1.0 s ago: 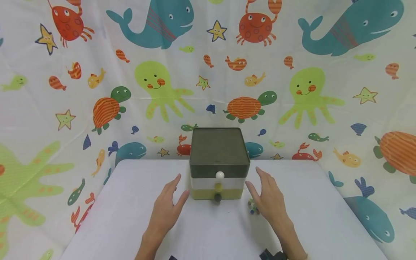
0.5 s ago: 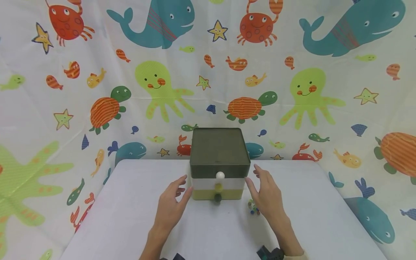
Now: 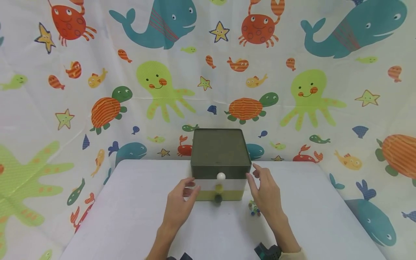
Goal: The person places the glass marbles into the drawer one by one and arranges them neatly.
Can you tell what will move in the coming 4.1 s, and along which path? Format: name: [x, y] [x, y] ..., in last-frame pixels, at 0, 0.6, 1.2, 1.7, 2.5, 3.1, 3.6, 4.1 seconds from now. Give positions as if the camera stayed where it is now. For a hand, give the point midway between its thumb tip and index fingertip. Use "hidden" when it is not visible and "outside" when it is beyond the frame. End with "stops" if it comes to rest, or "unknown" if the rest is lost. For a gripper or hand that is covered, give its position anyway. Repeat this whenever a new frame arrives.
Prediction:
left hand: [194, 185] [204, 184] [213, 182] [218, 182] [221, 180] [221, 180] [221, 181] [221, 183]

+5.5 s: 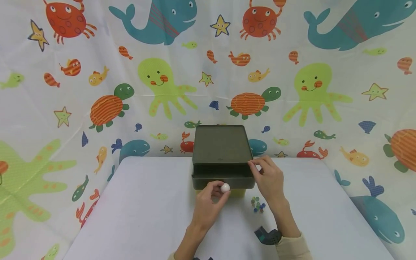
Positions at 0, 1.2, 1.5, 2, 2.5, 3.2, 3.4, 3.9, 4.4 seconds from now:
left hand: [223, 191] [224, 195] [223, 195] [219, 192] [205, 182] [185, 164] [186, 162] [189, 161] [191, 161]

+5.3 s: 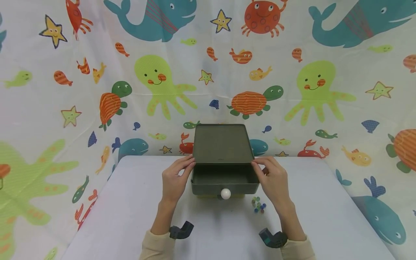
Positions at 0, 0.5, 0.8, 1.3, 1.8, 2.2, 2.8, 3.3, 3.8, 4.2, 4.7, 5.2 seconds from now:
dark blue glass marble: [265, 206] [265, 206] [265, 206] [265, 206] [265, 206] [265, 206] [265, 206] [265, 206] [265, 206] [271, 200] stops
right hand: [249, 163] [256, 161] [259, 164] [261, 174] [259, 180] [258, 185] [261, 192] [262, 199] stops

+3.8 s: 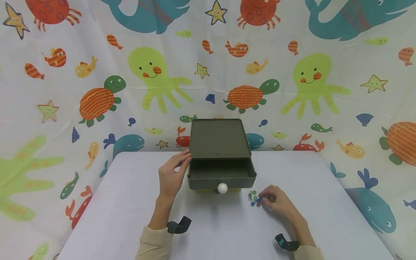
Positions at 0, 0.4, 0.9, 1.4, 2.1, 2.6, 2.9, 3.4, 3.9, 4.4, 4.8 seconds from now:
dark blue glass marble: [261, 199] [261, 199] [261, 199] [262, 197] [262, 193] [262, 191] [263, 189] [264, 187] [266, 182] [267, 177] [266, 175]
right hand: [258, 199] [258, 200] [258, 201] [259, 199] [258, 194] [258, 190] [258, 190] [260, 188] [263, 183] [263, 178] [261, 176]

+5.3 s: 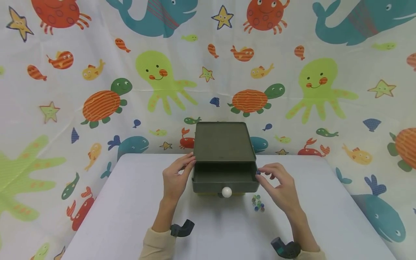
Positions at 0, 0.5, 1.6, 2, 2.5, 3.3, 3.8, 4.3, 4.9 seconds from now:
dark blue glass marble: [258, 173] [253, 171] [241, 170] [238, 170] [232, 178] stops
right hand: [255, 175] [251, 175] [237, 173] [235, 174] [234, 174] [239, 172] [246, 171] [250, 172] [256, 174]

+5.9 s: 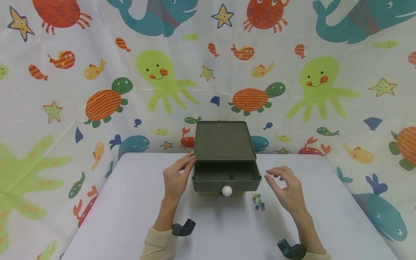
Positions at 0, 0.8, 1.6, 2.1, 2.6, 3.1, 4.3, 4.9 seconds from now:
right hand: [264, 176] [263, 183] [261, 187] [260, 190] [258, 193] stops

